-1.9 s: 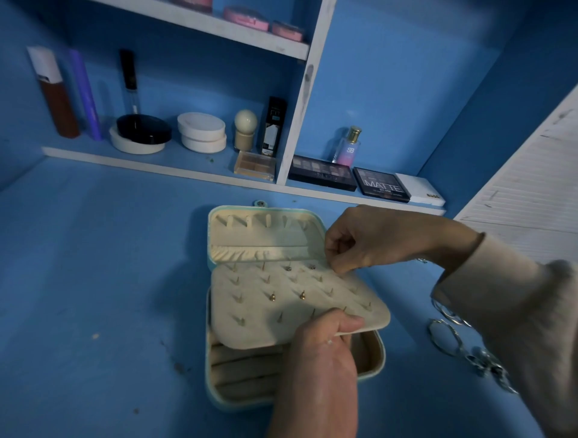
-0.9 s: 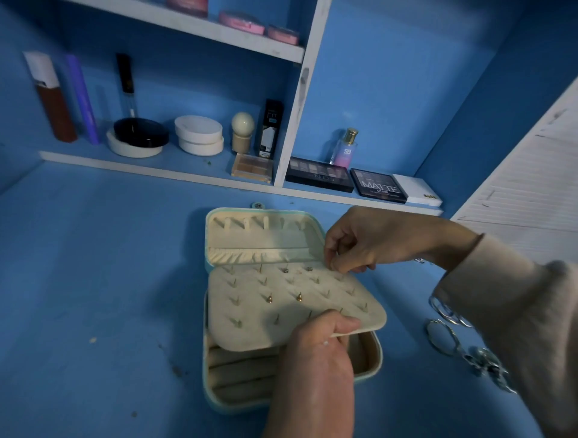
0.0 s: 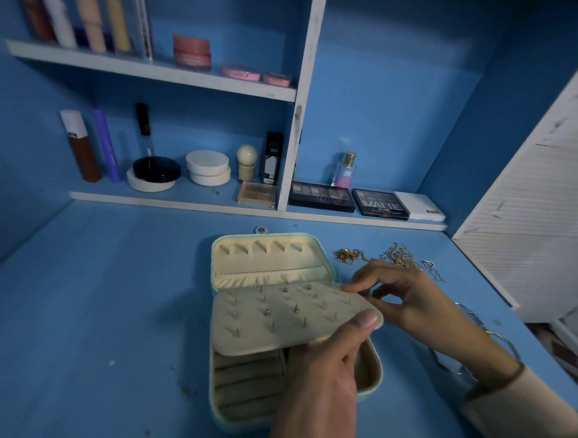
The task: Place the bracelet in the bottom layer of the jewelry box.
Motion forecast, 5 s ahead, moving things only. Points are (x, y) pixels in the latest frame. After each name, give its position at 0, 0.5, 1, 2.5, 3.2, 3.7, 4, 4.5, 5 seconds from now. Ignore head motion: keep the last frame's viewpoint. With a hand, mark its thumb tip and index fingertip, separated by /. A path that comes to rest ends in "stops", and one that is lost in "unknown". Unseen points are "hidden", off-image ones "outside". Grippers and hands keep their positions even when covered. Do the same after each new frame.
cream earring panel of the jewelry box: (291, 315) (292, 312) (293, 315) (295, 314) (294, 315) (294, 313) (295, 310) (293, 306) (294, 304)
left hand: (434, 369)/(344, 282) (369, 400)/(345, 303) (374, 351)/(347, 301) (341, 358)/(341, 316) (312, 325)/(333, 288) (316, 323)/(336, 287) (326, 325)/(345, 301) (330, 323)/(351, 309) (327, 329)/(348, 304)
right hand: (354, 305)/(342, 294) (361, 307)/(345, 294) (360, 303)/(345, 299) (336, 280)/(326, 275) (323, 295)/(314, 298) (320, 295)/(312, 299) (321, 292)/(314, 297) (343, 286)/(330, 288) (346, 287)/(338, 294)

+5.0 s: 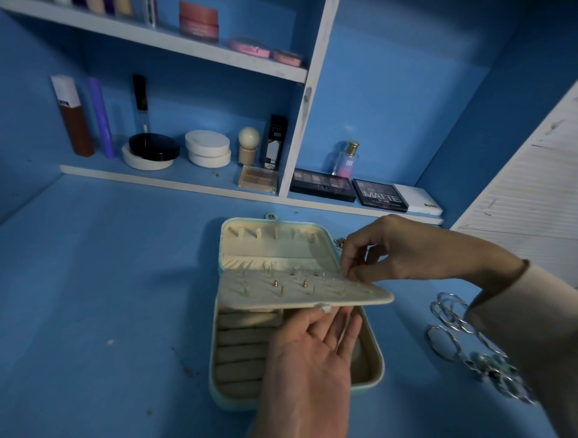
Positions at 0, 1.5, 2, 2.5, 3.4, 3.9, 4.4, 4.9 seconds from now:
cream earring panel of the jewelry box: (301, 288) (302, 290) (294, 299) (292, 308) (291, 316) (292, 316) (292, 318) (291, 325)
left hand: (335, 313)/(355, 290) (287, 333)/(282, 285) (224, 313)/(251, 277) (225, 319)/(252, 280) (218, 317)/(247, 275) (215, 316)/(246, 272) (216, 315)/(246, 272) (238, 338)/(257, 312)
right hand: (351, 274)/(342, 280) (366, 304)/(365, 283) (385, 272)/(349, 264) (250, 288)/(239, 292) (246, 300)/(236, 303) (247, 308)/(238, 309) (247, 303)/(237, 307) (245, 309)/(239, 311)

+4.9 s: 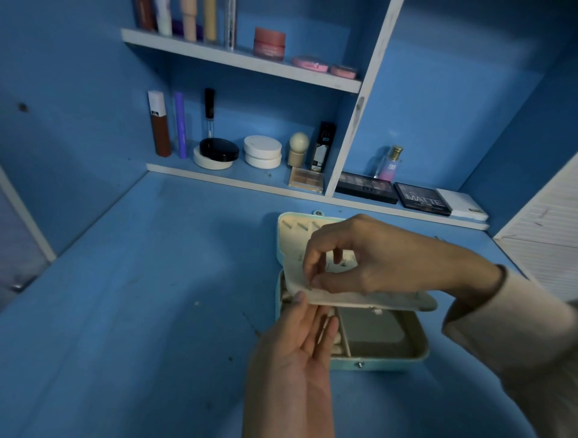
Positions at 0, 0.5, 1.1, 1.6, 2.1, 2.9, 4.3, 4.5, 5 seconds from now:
cream earring panel of the jewelry box: (352, 295) (353, 295) (355, 300) (353, 282) (357, 271) (351, 244) (340, 229) (340, 229) (352, 236)
left hand: (310, 300)/(320, 285) (307, 294)/(318, 283) (304, 293)/(320, 286) (309, 290)/(320, 280) (298, 276)/(321, 268) (293, 248)/(294, 245) (296, 238)/(299, 220) (304, 242)/(302, 221) (306, 252)/(308, 235)
right hand: (310, 281)/(305, 283) (313, 280)/(306, 282) (308, 291)/(306, 290) (380, 248)/(369, 250) (408, 283)/(405, 275) (410, 259)/(402, 258) (388, 242)/(383, 232) (388, 243)/(385, 232) (405, 256)/(408, 253)

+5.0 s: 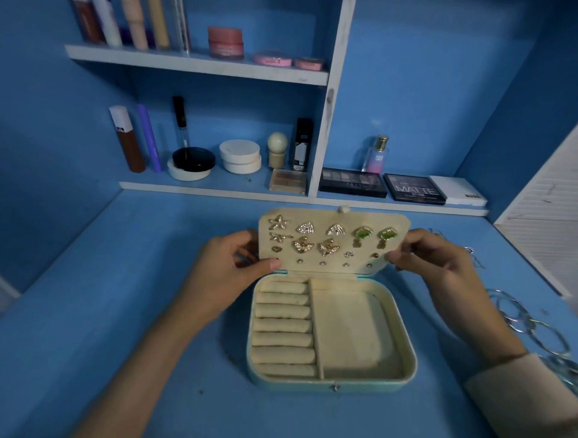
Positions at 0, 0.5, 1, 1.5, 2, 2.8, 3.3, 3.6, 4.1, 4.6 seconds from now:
cream earring panel of the jewelry box: (330, 243) (333, 288) (335, 290) (335, 290) (336, 280) (320, 233) (314, 244) stops
large silver hoop bracelet: (506, 306) (506, 306) (506, 306) (506, 306) (506, 306) (506, 306) (506, 306) (506, 306) (503, 309) (353, 300)
left hand: (281, 264)/(281, 246) (264, 277)/(270, 264) (266, 272)/(267, 268) (265, 272)/(267, 269) (268, 272)/(268, 266) (274, 242)/(273, 219) (261, 246)/(254, 215) stops
right hand: (387, 260)/(390, 257) (394, 261)/(383, 260) (281, 261)/(272, 262) (272, 265)/(266, 267) (286, 251)/(278, 252) (386, 254)/(372, 237) (373, 262)/(365, 245) (480, 280)/(459, 279) (501, 295)/(494, 296) (364, 283)/(356, 284)

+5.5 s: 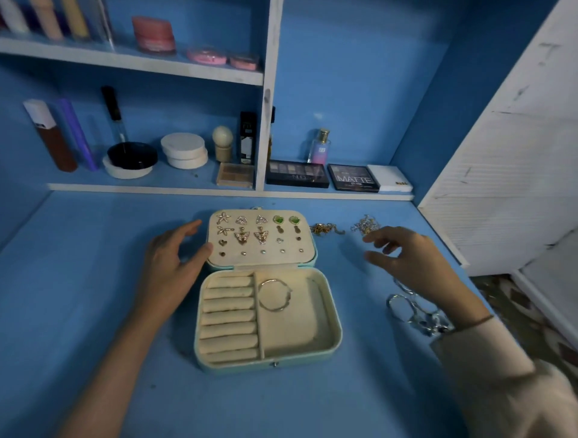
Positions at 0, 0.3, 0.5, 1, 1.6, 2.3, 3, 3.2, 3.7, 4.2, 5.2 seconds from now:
large silver hoop bracelet: (413, 281) (413, 281) (411, 275) (364, 252) (276, 294) stops
small silver hoop: (404, 278) (404, 278) (404, 278) (404, 278) (404, 278) (401, 274) (399, 270) (385, 254) (306, 290) stops
right hand: (364, 254)/(361, 241) (405, 286)/(394, 259) (402, 285)/(392, 265) (352, 268)/(343, 236) (271, 310)/(270, 290) (349, 263)/(351, 248) (390, 276)/(385, 261) (377, 262)/(371, 250) (305, 299)/(298, 283) (303, 294)/(305, 279) (429, 291)/(418, 286)

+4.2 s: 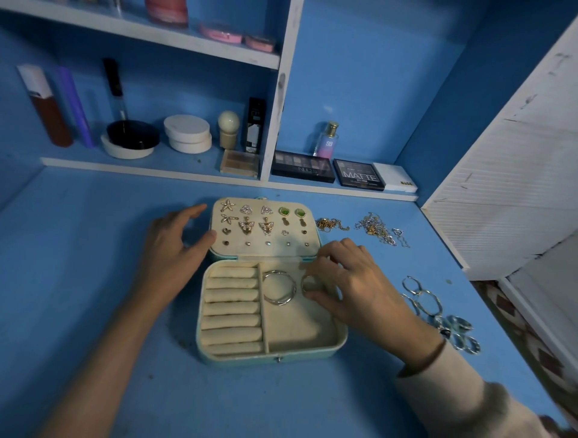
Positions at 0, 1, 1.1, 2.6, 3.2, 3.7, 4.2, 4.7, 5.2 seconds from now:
twisted metal hoop bracelet: (428, 303) (427, 303) (425, 302) (281, 323) stops
twisted metal hoop bracelet: (409, 305) (409, 305) (409, 305) hidden (401, 308) (359, 280) (284, 320) (285, 322) (282, 325)
right hand: (307, 289)/(309, 273) (431, 292)/(422, 287) (431, 290)/(420, 285) (302, 286)/(299, 283) (388, 320)/(379, 288) (348, 293)/(342, 266) (277, 336)/(261, 289) (275, 336)/(255, 287) (370, 277)/(367, 250)

